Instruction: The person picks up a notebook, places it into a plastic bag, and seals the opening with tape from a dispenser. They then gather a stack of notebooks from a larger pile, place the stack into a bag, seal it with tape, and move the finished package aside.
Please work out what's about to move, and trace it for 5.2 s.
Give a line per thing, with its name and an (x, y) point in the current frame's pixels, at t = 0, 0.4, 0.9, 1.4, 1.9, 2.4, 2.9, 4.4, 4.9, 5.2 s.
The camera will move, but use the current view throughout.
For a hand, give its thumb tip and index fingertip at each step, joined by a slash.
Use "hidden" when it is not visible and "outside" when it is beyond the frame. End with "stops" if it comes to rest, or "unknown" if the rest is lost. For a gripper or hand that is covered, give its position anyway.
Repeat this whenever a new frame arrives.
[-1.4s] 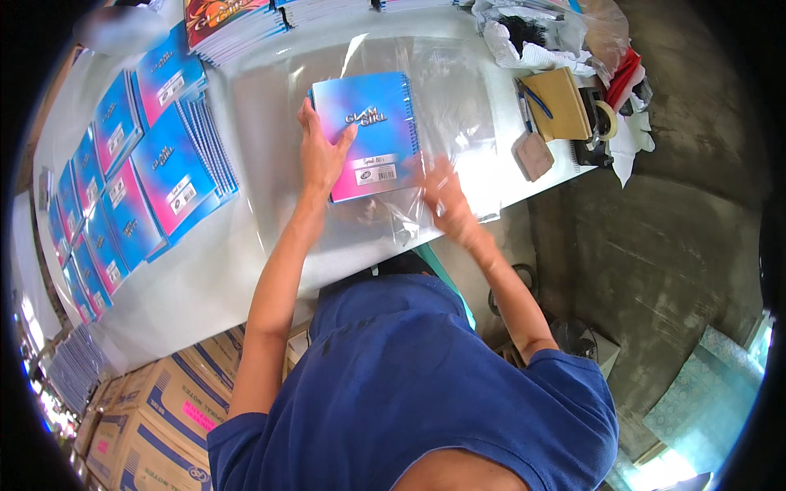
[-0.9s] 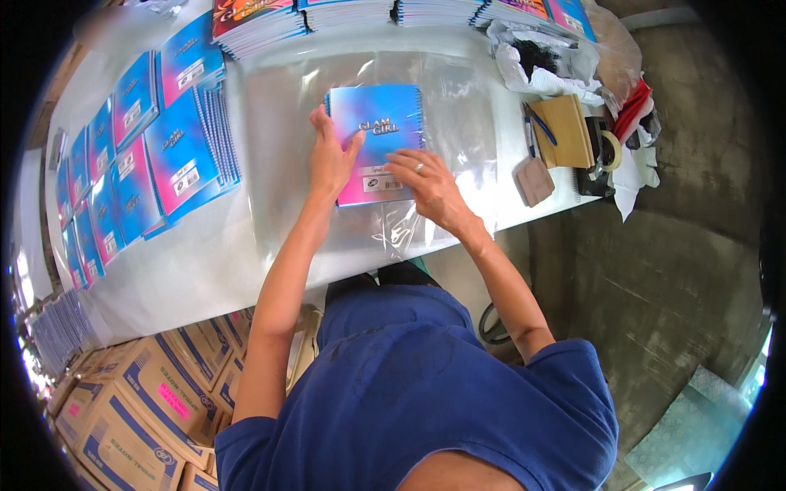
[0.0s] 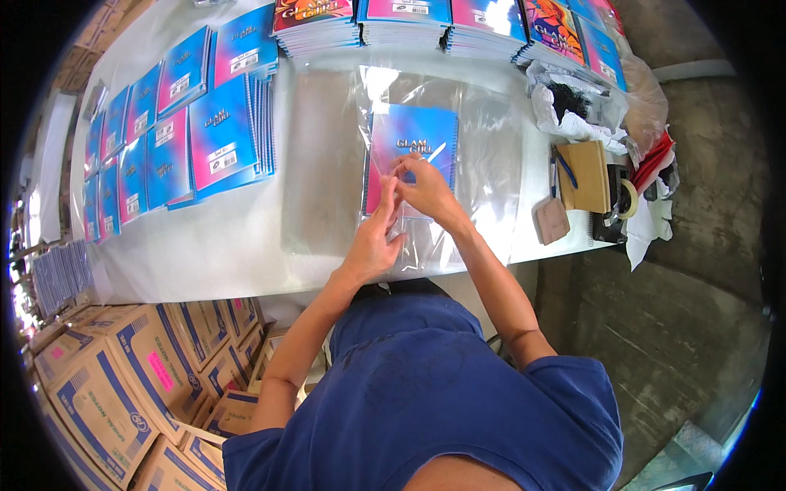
left hand: (398, 229)/(397, 181) (397, 148)/(378, 116) (373, 177)/(387, 134) (357, 179)/(367, 137) (398, 155)/(417, 156) (410, 156)/(429, 156) (407, 147)/(461, 105) (405, 147)/(452, 99) (397, 114)/(379, 71) (382, 150)/(377, 127)
right hand: (386, 179)/(396, 181) (398, 180)/(408, 183) (401, 173)/(404, 179) (404, 171)/(404, 177) (424, 184)/(419, 168) (439, 198)/(411, 176) (408, 242)/(385, 223) (415, 163)/(427, 162) (427, 164)/(457, 157) (434, 163)/(463, 144)

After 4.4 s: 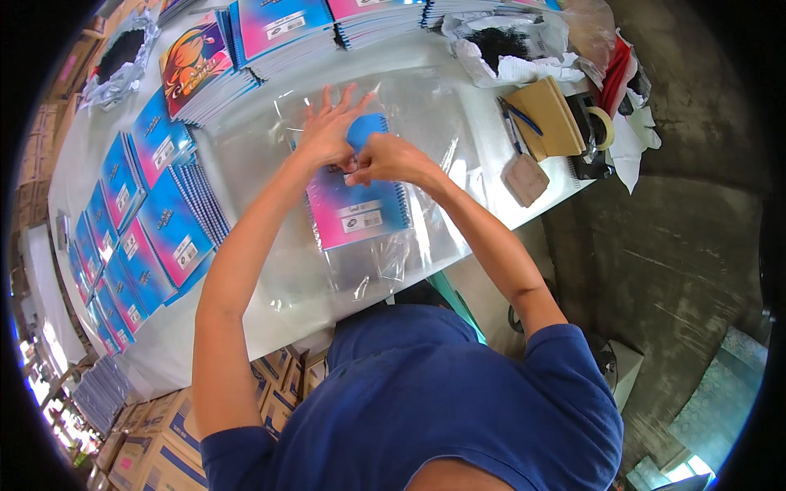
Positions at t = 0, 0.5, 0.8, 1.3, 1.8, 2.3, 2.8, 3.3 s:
stack of blue and pink spiral notebooks: (352, 183) (358, 180) (354, 190) (350, 208) (334, 221) (345, 207) (341, 205) (338, 199)
clear plastic wrapping sheet: (355, 188) (358, 185) (351, 190) (350, 223) (336, 238) (351, 226) (347, 218) (343, 208)
left hand: (343, 166)/(370, 96) (320, 139)/(283, 105) (320, 182)/(308, 159) (316, 255)/(277, 170) (246, 199)/(245, 146) (305, 250)/(292, 217) (324, 233)/(322, 198) (321, 220)/(321, 193)
right hand: (355, 183)/(368, 174) (370, 175)/(401, 151) (373, 177)/(400, 138) (390, 231)/(396, 167) (446, 218)/(433, 225) (403, 240)/(399, 190) (374, 240)/(370, 198) (377, 207)/(369, 189)

